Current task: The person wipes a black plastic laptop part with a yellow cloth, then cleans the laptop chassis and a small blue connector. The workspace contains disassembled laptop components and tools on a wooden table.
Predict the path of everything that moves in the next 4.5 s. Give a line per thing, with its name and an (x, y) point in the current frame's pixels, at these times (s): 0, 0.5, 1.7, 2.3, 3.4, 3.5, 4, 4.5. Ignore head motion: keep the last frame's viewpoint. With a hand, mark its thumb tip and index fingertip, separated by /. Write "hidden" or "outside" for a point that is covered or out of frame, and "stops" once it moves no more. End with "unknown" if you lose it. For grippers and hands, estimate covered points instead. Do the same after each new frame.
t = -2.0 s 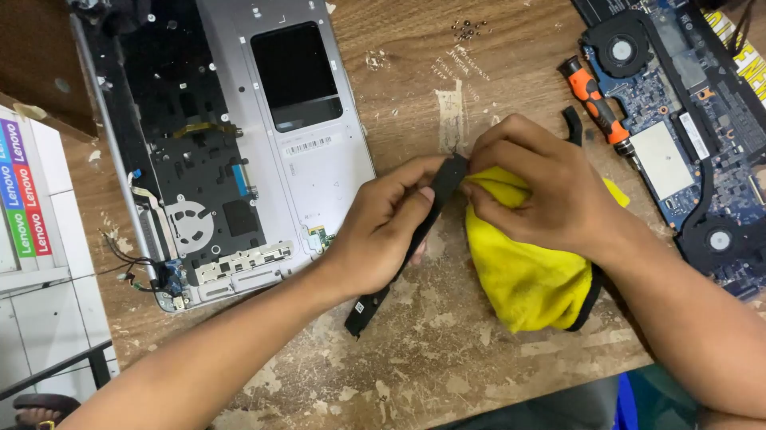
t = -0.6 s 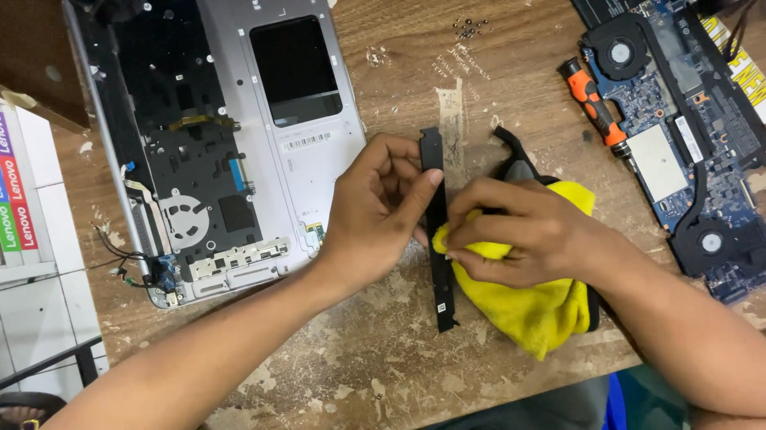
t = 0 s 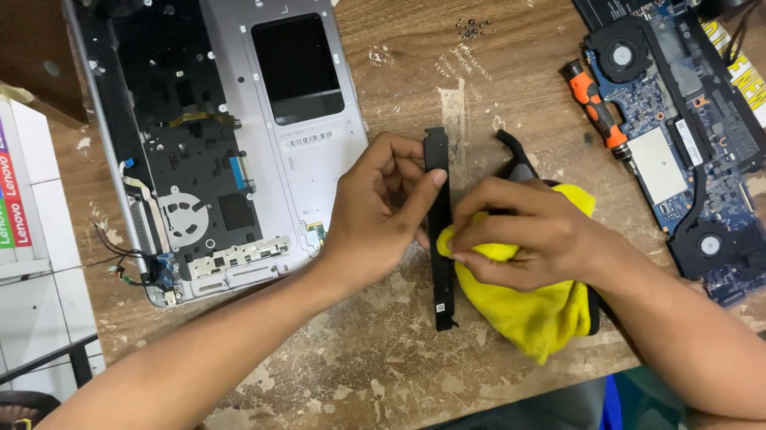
long black plastic laptop part: (440, 229) (442, 225) (448, 222) (450, 223) (450, 227) (450, 217) (444, 257) (430, 252)
yellow cloth with black trim: (527, 276) (532, 285) (550, 301) (555, 299) (543, 303) (545, 295) (526, 278) (521, 270)
left hand: (443, 180)/(431, 164) (442, 178)/(432, 163) (441, 177)/(430, 162) (445, 176)/(434, 164) (445, 179)/(438, 162) (441, 174)/(431, 159) (463, 209)/(463, 187) (442, 189)/(457, 169)
right hand: (454, 255)/(457, 249) (476, 273)/(481, 267) (479, 326)/(489, 325) (483, 286)/(503, 288) (459, 283)/(473, 282) (462, 262)/(481, 264) (467, 218)/(482, 213) (453, 207)/(467, 210)

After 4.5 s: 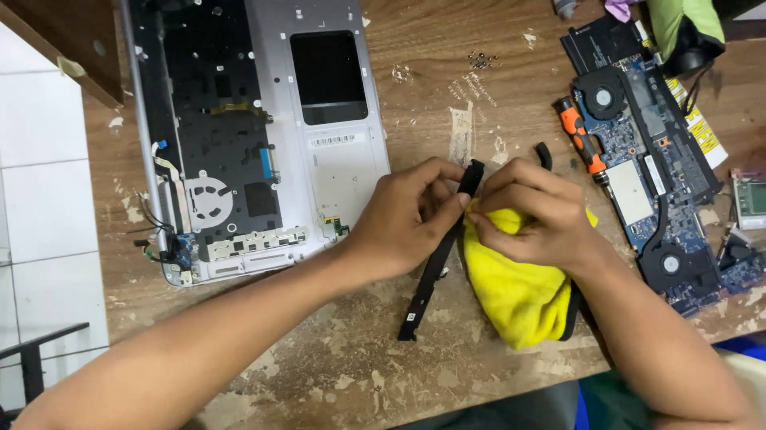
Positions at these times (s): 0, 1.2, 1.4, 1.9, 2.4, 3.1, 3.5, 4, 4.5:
long black plastic laptop part: (440, 251) (449, 272) (450, 269) (445, 271) (445, 272) (450, 273) (448, 271) (448, 270) (458, 254)
yellow cloth with black trim: (523, 269) (539, 279) (546, 271) (556, 272) (548, 280) (542, 276) (537, 275) (536, 274) (530, 282)
left hand: (456, 195)/(469, 179) (477, 231)/(474, 200) (475, 233)/(476, 199) (473, 236)/(473, 202) (474, 233)/(475, 205) (485, 234)/(490, 209) (482, 234)/(489, 208) (482, 232)/(489, 209) (483, 217)/(484, 188)
right hand: (465, 211)/(477, 214) (493, 201)/(497, 199) (511, 194)/(521, 192) (515, 197)/(527, 197) (499, 208)/(509, 207) (506, 206)/(517, 196) (503, 208)/(515, 193) (503, 209)/(515, 193) (483, 217)/(496, 205)

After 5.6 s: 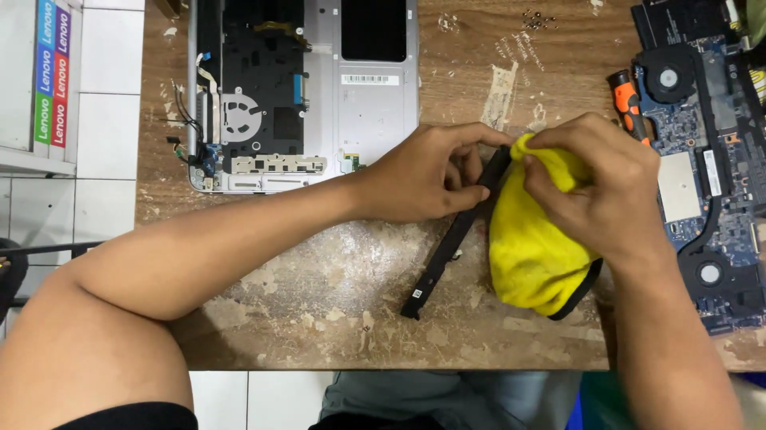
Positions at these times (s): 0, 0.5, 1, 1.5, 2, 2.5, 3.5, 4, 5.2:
long black plastic laptop part: (457, 232) (453, 235) (453, 239) (453, 244) (443, 249) (440, 251) (437, 250) (438, 249) (441, 244)
yellow cloth with black trim: (545, 234) (537, 252) (543, 260) (550, 263) (556, 261) (553, 259) (549, 264) (545, 270) (552, 250)
left hand: (484, 198)/(517, 146) (488, 205)/(523, 154) (488, 209)/(520, 162) (491, 212)/(509, 190) (481, 217)/(505, 177) (481, 223)/(514, 156) (473, 217)/(516, 149) (473, 217)/(514, 149) (468, 238)/(522, 128)
right hand: (527, 156)/(530, 143) (509, 179)/(511, 165) (503, 196)/(502, 179) (511, 194)/(510, 181) (515, 194)/(510, 174) (508, 193)/(501, 173) (497, 203)/(489, 189) (485, 210)/(481, 201) (500, 181)/(499, 173)

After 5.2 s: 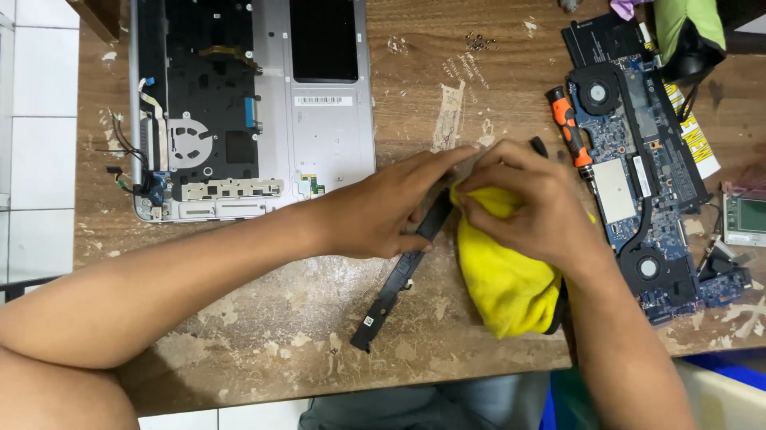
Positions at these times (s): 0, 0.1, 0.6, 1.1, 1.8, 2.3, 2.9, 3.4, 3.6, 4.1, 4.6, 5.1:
yellow cloth with black trim: (512, 263) (507, 268) (512, 259) (519, 271) (522, 267) (518, 265) (521, 278) (508, 270) (523, 280) (515, 273) (523, 285) (510, 272)
right hand: (460, 199)/(458, 191) (450, 209)/(444, 198) (466, 195)/(460, 179) (462, 218)/(456, 206) (477, 209)/(469, 193) (468, 203)/(465, 193) (468, 223)/(462, 215) (452, 208)/(449, 198) (466, 225)/(464, 216) (455, 208)/(456, 202) (453, 227)/(468, 217) (456, 207)/(469, 207)

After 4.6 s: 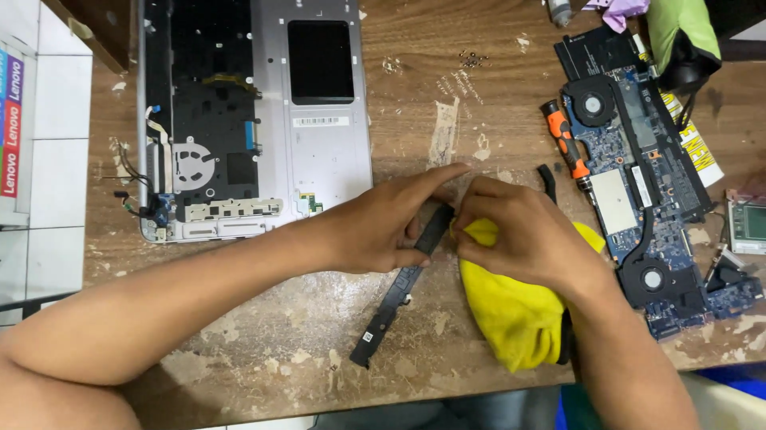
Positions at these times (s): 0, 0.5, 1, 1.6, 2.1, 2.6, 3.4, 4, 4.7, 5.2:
yellow cloth with black trim: (518, 297) (505, 284) (511, 293) (504, 297) (500, 291) (504, 288) (503, 287) (507, 286) (503, 291) (507, 285)
right hand: (448, 240)/(462, 229) (450, 220)/(462, 220) (447, 239)/(460, 229) (439, 245)/(452, 237) (434, 238)/(439, 239) (437, 233)/(445, 225) (440, 225)/(444, 220) (447, 221)/(448, 215) (445, 239)/(442, 217) (446, 220)/(442, 201)

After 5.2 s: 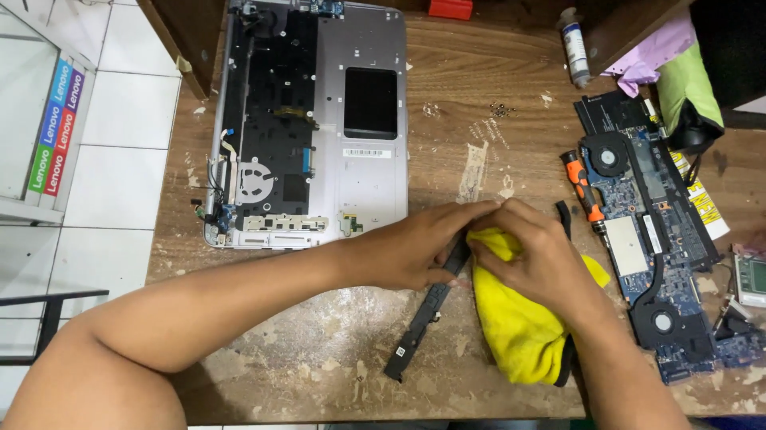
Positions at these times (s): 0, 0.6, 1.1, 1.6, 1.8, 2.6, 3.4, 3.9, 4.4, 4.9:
left hand: (455, 280)/(497, 200) (452, 277)/(491, 202) (451, 275)/(490, 200) (451, 278)/(491, 202) (451, 281)/(491, 202) (449, 272)/(488, 195) (447, 273)/(486, 195) (451, 270)/(491, 197) (450, 265)/(489, 191) (446, 263)/(478, 192)
right hand: (471, 247)/(469, 229) (464, 262)/(465, 251) (467, 255)/(465, 249) (471, 252)/(471, 242) (463, 264)/(462, 257) (455, 261)/(457, 254) (462, 249)/(463, 242) (475, 238)/(474, 231) (470, 233)/(472, 225) (463, 256)/(459, 245)

